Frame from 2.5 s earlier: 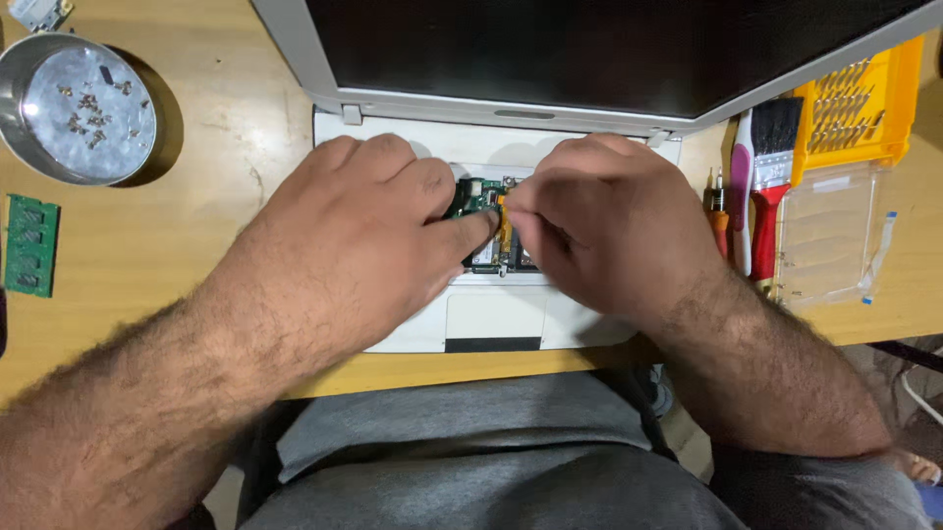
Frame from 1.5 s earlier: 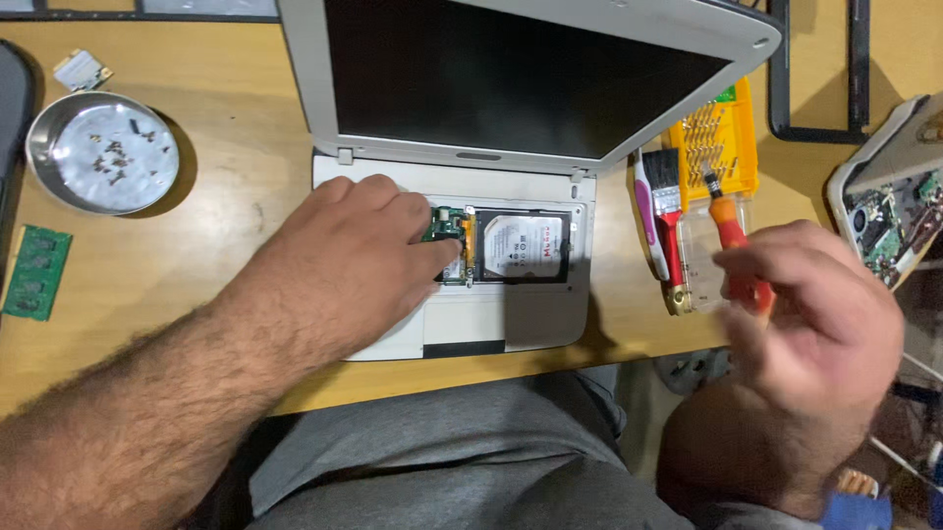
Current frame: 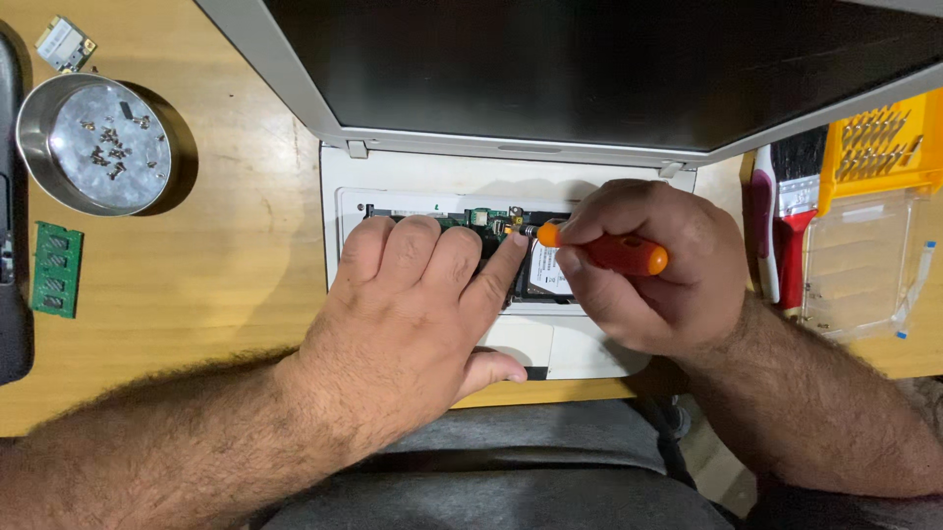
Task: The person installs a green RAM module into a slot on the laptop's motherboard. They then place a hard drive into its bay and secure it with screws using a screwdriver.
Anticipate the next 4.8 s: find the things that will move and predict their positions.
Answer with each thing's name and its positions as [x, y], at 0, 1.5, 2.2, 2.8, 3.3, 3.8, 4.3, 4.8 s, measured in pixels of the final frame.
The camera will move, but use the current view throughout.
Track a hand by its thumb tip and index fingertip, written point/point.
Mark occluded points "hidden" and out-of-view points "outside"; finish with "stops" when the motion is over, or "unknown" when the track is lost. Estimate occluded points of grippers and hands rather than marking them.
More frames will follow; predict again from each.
left hand: [526, 384]/[512, 233] [523, 376]/[510, 234] [529, 375]/[510, 233] [529, 372]/[509, 235] [530, 372]/[508, 232] [532, 371]/[507, 234] [533, 370]/[510, 233] [517, 366]/[484, 261]
right hand: [565, 252]/[584, 234] [556, 251]/[575, 243] [559, 251]/[577, 239] [555, 256]/[574, 240] [557, 252]/[574, 238] [555, 261]/[566, 243] [561, 255]/[574, 238] [555, 256]/[576, 242]

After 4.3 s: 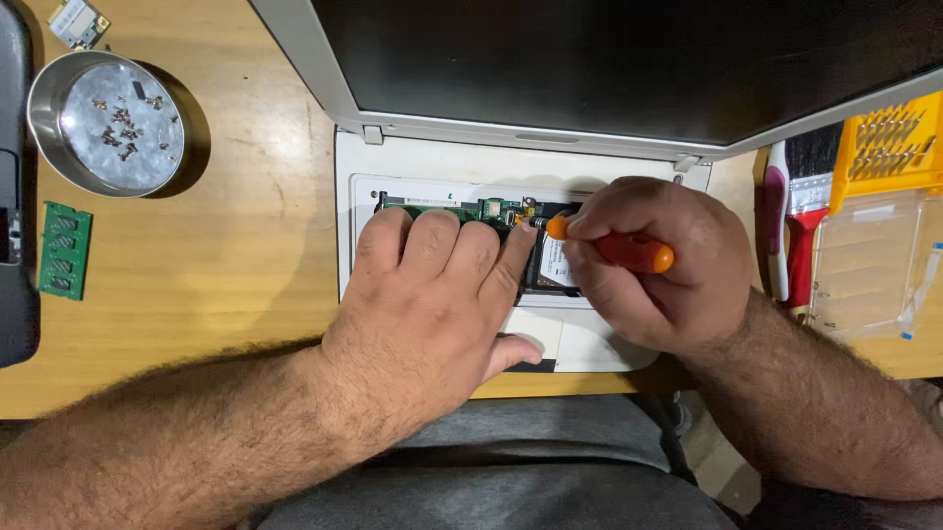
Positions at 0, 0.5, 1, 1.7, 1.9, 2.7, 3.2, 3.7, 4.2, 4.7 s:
red and orange screwdriver: [594, 240] [591, 240] [595, 240] [602, 242] [619, 241] [592, 244] [589, 241] [606, 237] [624, 237] [639, 244]
left hand: [542, 362]/[523, 224] [528, 357]/[496, 252] [506, 306]/[492, 225] [459, 249]/[487, 238] [462, 258]/[505, 224] [393, 244]/[390, 265] [407, 245]/[401, 272] [419, 247]/[475, 238] [444, 221]/[469, 237] [442, 225]/[459, 239]
right hand: [575, 246]/[590, 229] [569, 247]/[592, 233] [573, 248]/[585, 235] [575, 244]/[587, 243] [593, 240]/[622, 230] [576, 250]/[586, 235] [570, 249]/[579, 232] [586, 242]/[599, 227] [592, 240]/[602, 227] [608, 245]/[619, 235]

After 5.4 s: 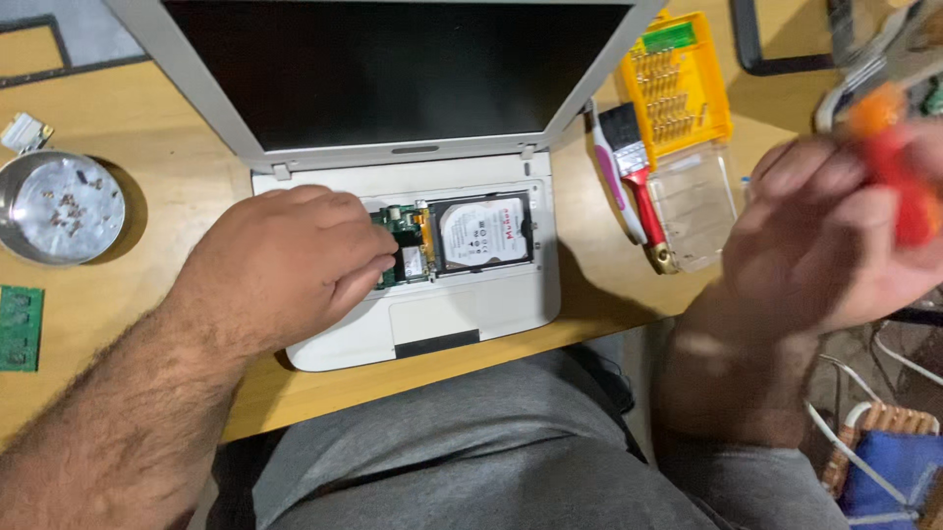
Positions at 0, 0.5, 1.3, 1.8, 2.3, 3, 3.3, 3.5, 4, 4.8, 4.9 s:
red and orange screwdriver: [887, 155] outside [746, 287] [564, 295] [550, 287] [552, 292] [546, 297] [514, 302] [466, 238] [455, 242] [459, 244]
round steel bowl of screws: [59, 208] [59, 208] [59, 208] [59, 208] [59, 208] [63, 202] [122, 232] [138, 243] [159, 228] stops
left hand: [379, 259]/[378, 261] [394, 284]/[397, 277] [401, 289]/[386, 282] [396, 304]/[376, 298] [97, 211]/outside [143, 243]/outside [173, 308]/[72, 154] [165, 332]/[94, 165] [92, 242]/[93, 247] [114, 270]/[123, 261] [91, 266]/[105, 261]
right hand: [876, 201]/[896, 149] outside [763, 310]/[772, 273] [560, 345]/[565, 302] [552, 313]/[546, 310] [552, 325]/[549, 311] [554, 346]/[556, 322] [547, 385]/[520, 331] [475, 292]/[480, 262] [475, 289]/[457, 262] [479, 289]/[461, 263]

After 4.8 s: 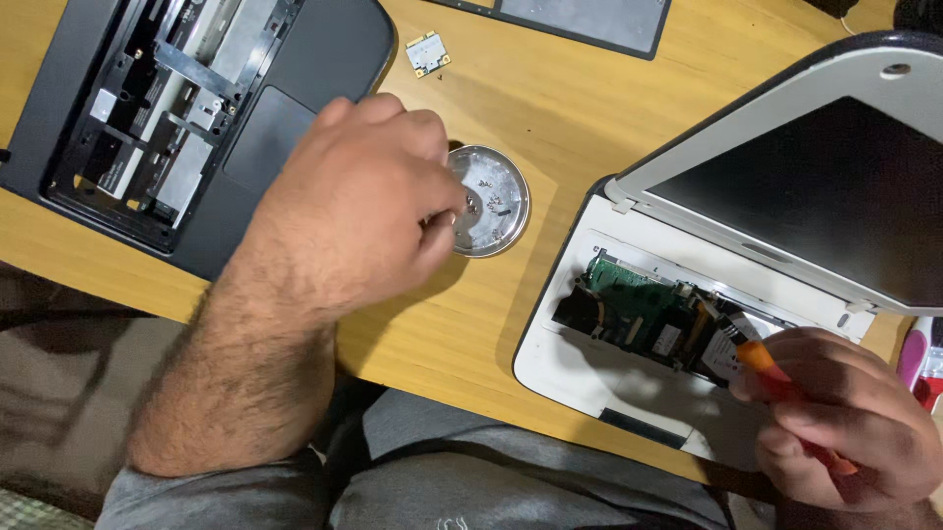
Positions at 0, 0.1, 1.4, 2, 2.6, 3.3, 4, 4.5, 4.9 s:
red and orange screwdriver: [776, 383] [776, 384] [773, 378] [766, 377] [799, 409] outside [929, 462] outside outside
tiny metal screw: hidden hidden hidden hidden hidden [789, 358] [822, 367] [872, 377] outside
left hand: [445, 222]/[449, 214] [429, 207]/[437, 207] [442, 199]/[431, 210] [463, 228]/[459, 221] [624, 371]/[607, 373] [795, 342]/[784, 352] [822, 358]/[802, 359] [789, 375]/[806, 339] [696, 431]/[742, 401]
right hand: [772, 442]/[772, 407] [771, 442]/[773, 408] [769, 438]/[778, 403] [762, 433]/[762, 404] [815, 475]/[816, 421] outside outside outside outside

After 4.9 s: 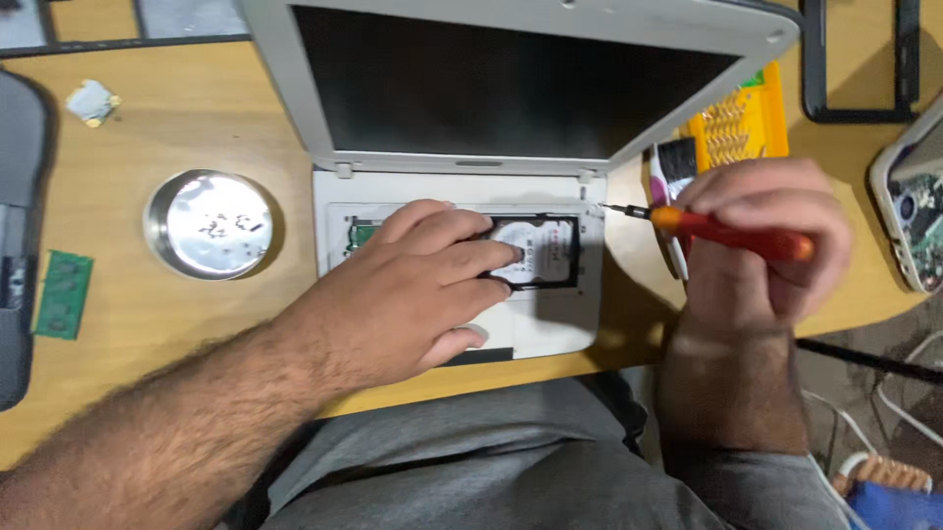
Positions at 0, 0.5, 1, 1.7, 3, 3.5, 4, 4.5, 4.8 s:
red and orange screwdriver: [700, 227] [656, 226] [641, 222] [639, 224] [629, 225] [625, 228] stops
left hand: [479, 343]/[497, 300] [484, 352]/[504, 284] stops
right hand: [734, 231]/[737, 220] [657, 237]/[651, 196] [640, 232]/[633, 191] [637, 235]/[634, 192] [603, 234]/[638, 203] [602, 234]/[634, 209] [600, 239]/[629, 215] stops

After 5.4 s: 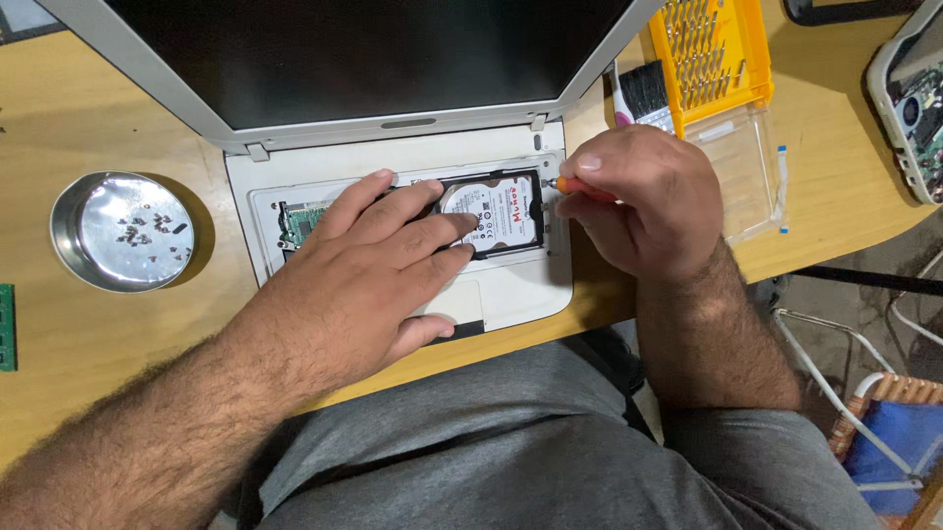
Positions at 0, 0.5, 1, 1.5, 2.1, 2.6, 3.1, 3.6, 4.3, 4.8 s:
red and orange screwdriver: [584, 185] [583, 186] [586, 182] [586, 180] [587, 180] [589, 180] [593, 178] [592, 178] [602, 176] [664, 165]
left hand: [451, 334]/[461, 257] [452, 333]/[461, 255] [451, 333]/[462, 256] [450, 332]/[460, 255] [452, 332]/[461, 254] [451, 333]/[460, 256] [449, 334]/[461, 258] [450, 332]/[462, 255] [454, 333]/[464, 253] [525, 333]/[549, 214]
right hand: [558, 197]/[583, 168] [559, 194]/[586, 171] [572, 181]/[593, 164] [571, 183]/[594, 162] [572, 181]/[598, 164] [575, 183]/[602, 166] [586, 179]/[609, 165] [584, 178]/[609, 166] [596, 175]/[621, 162] [649, 167]/[693, 132]

